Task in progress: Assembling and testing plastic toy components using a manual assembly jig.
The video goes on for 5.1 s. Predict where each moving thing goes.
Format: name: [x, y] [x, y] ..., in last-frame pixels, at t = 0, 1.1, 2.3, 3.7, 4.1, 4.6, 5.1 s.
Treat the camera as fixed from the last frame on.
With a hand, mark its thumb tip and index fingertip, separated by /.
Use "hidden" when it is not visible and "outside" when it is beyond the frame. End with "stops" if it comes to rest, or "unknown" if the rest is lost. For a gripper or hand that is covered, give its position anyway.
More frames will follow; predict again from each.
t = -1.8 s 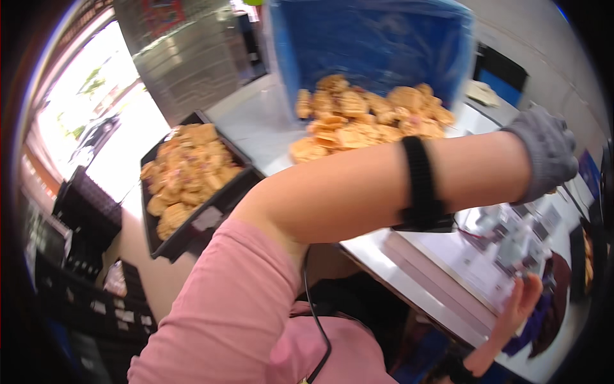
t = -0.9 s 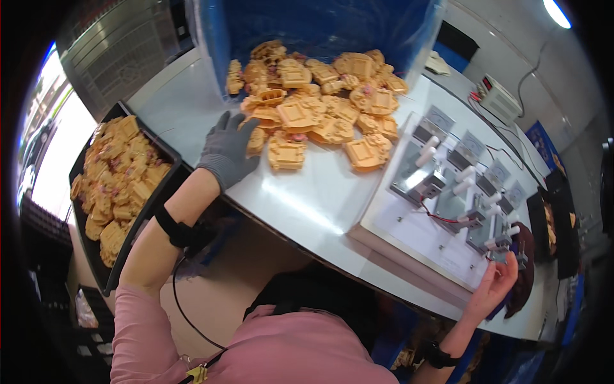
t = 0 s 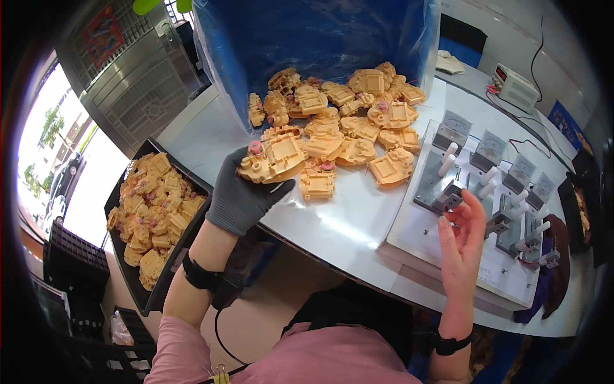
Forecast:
orange plastic toy gearbox: [273, 158] [386, 140] [457, 150] [448, 161] stops
orange plastic toy gearbox: [318, 180] hidden hidden [320, 192] [320, 200] [321, 208] [322, 208]
left hand: [248, 149]/[272, 141] [363, 127]/[396, 145] [468, 157]/[464, 144] [305, 216]/[312, 190] [309, 225]/[315, 196] [320, 225]/[316, 199] [319, 226]/[316, 201]
right hand: [440, 224]/[461, 193] [426, 231]/[442, 207] [426, 230]/[444, 206] [423, 229]/[423, 225] [426, 229]/[427, 221] [426, 234]/[429, 230] [429, 236]/[433, 226]

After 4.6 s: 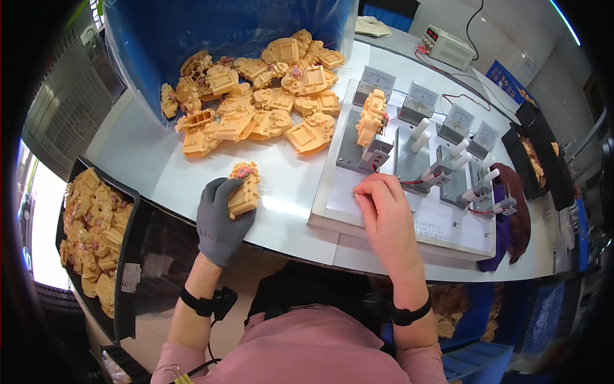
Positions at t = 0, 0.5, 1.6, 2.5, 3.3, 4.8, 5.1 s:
orange plastic toy gearbox: [244, 189] [246, 189] [249, 191] [248, 191] [392, 203] [459, 200] [404, 186]
left hand: [248, 207]/[238, 181] [248, 209]/[237, 183] [253, 212]/[241, 185] [252, 211]/[240, 184] [389, 206]/[378, 175] [441, 236]/[423, 165] [407, 186]/[388, 136]
right hand: [359, 198]/[362, 193] [363, 199]/[366, 189] [364, 123]/[378, 122] [406, 121]/[408, 97] [411, 236]/[423, 196] [477, 212]/[491, 190] [381, 253]/[398, 250]

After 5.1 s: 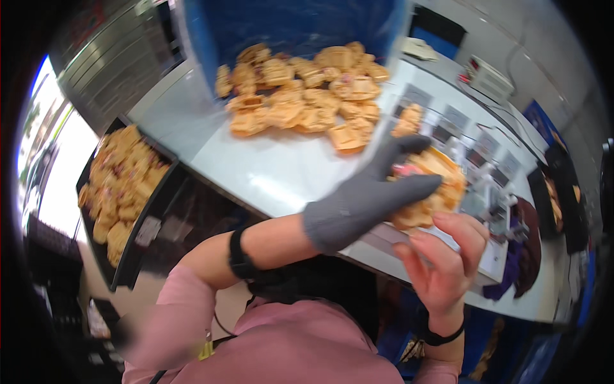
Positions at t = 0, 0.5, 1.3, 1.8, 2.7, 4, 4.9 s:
orange plastic toy gearbox: [429, 187] [421, 110] [417, 103] [449, 121] [448, 146] [456, 156] [456, 156]
left hand: [431, 183]/[422, 144] [416, 122]/[420, 90] [412, 78]/[424, 114] [467, 121]/[448, 96] [434, 138]/[453, 134] [308, 191]/[312, 178] [308, 187]/[313, 176]
right hand: [399, 244]/[415, 236] [451, 211]/[465, 194] [445, 208]/[458, 185] [440, 214]/[451, 195] [445, 210]/[459, 190] [430, 229]/[433, 223] [433, 225]/[434, 222]

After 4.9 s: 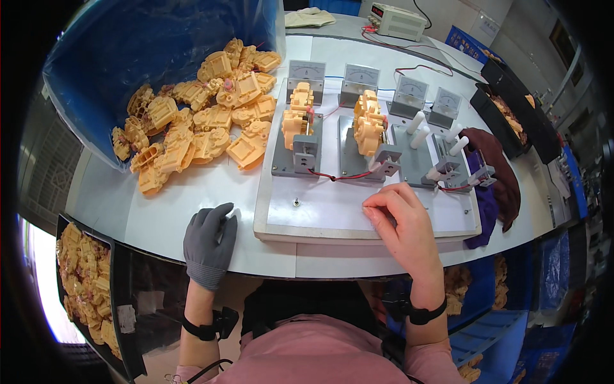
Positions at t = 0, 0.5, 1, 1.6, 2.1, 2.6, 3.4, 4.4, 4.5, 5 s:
orange plastic toy gearbox: [178, 154] [178, 154] [178, 154] [178, 154] [178, 154] [181, 151] [362, 230] [410, 200] [403, 193] [377, 172]
left hand: [229, 221]/[228, 207] [233, 222]/[230, 208] [237, 221]/[234, 207] [238, 222]/[234, 209] [239, 221]/[236, 208] [193, 168]/[178, 133] [349, 237]/[336, 185] [394, 253]/[404, 204] [391, 245]/[401, 201] [354, 160]/[398, 176]
right hand: [372, 210]/[372, 205] [373, 209]/[374, 206] [398, 201]/[398, 188] [358, 133]/[368, 125] [388, 120]/[387, 94] [403, 257]/[403, 237] [372, 275]/[371, 217] [389, 240]/[428, 202] [380, 244]/[427, 206] [438, 176]/[445, 160]

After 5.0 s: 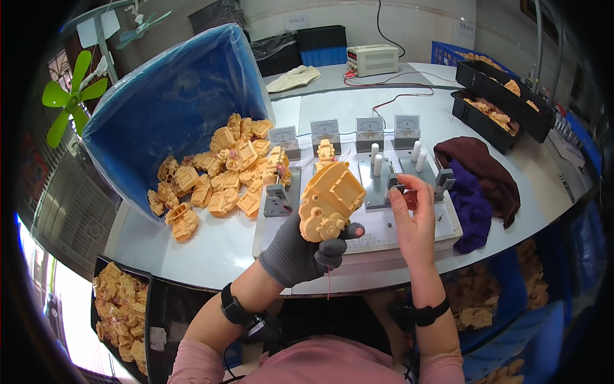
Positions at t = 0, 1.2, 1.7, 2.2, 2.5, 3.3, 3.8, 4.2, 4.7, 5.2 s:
orange plastic toy gearbox: [330, 201] [380, 181] [378, 162] stops
left hand: [314, 195]/[351, 200] [384, 172]/[376, 162] [243, 238]/[240, 216] [243, 250]/[243, 239] stops
right hand: [392, 192]/[400, 177] [389, 202]/[397, 194] [401, 208]/[404, 207] [400, 229]/[401, 225] [403, 227]/[404, 224] [450, 170]/[449, 167] [423, 220]/[424, 215] [408, 226]/[407, 215] [404, 231]/[405, 222] [401, 233]/[405, 224]

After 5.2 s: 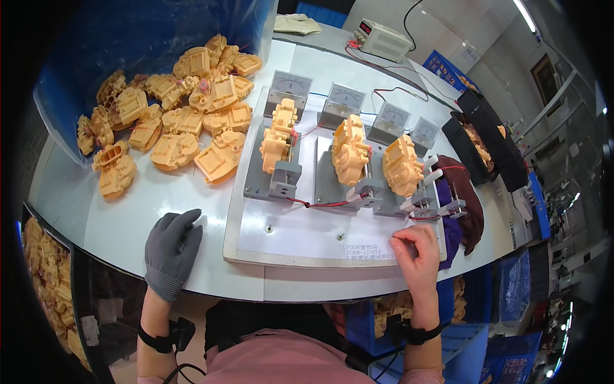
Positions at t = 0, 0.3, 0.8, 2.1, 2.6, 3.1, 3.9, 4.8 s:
left hand: [196, 231]/[195, 214] [195, 231]/[195, 214] [197, 230]/[196, 214] [273, 234]/[270, 220] [271, 236]/[269, 229] [270, 231]/[267, 223] [278, 224]/[274, 216] [286, 218]/[280, 212]
right hand: [392, 243]/[399, 236] [392, 243]/[399, 237] [347, 247]/[355, 225] [344, 245]/[353, 231] [343, 244]/[352, 232] [342, 242]/[351, 233] [362, 234]/[362, 226] [367, 222]/[364, 213]

